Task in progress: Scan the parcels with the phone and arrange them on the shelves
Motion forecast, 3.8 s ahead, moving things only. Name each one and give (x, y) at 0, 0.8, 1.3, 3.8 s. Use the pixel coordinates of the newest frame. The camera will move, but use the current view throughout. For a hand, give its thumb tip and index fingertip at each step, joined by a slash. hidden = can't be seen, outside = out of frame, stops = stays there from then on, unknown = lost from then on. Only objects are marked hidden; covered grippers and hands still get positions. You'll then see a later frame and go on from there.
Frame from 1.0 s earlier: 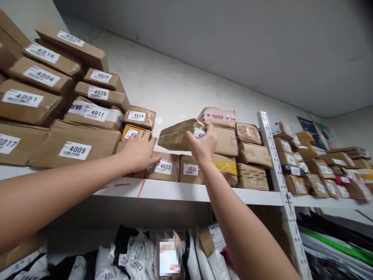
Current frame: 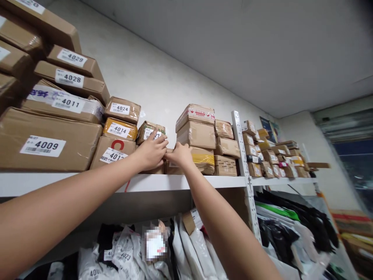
long brown box labeled 4026: (174, 163) (195, 155) (208, 102) hidden
left hand: (165, 159)/(165, 151) (159, 149)/(161, 129) (152, 162)/(155, 140) unknown
right hand: (164, 152)/(175, 147) (206, 142)/(218, 132) (231, 80)/(242, 79) unknown

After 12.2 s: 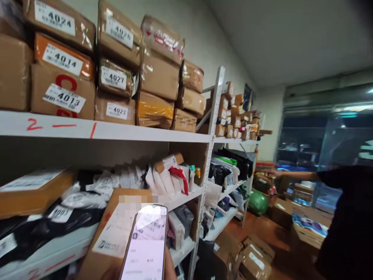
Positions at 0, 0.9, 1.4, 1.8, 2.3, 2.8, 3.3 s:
smartphone: (146, 243) (132, 206) hidden hidden hidden hidden hidden
brown box with red-printed tape: hidden hidden hidden (236, 135) (224, 130) (232, 123) (219, 121)
right hand: (162, 271)/(155, 227) (121, 216)/(128, 204) unknown

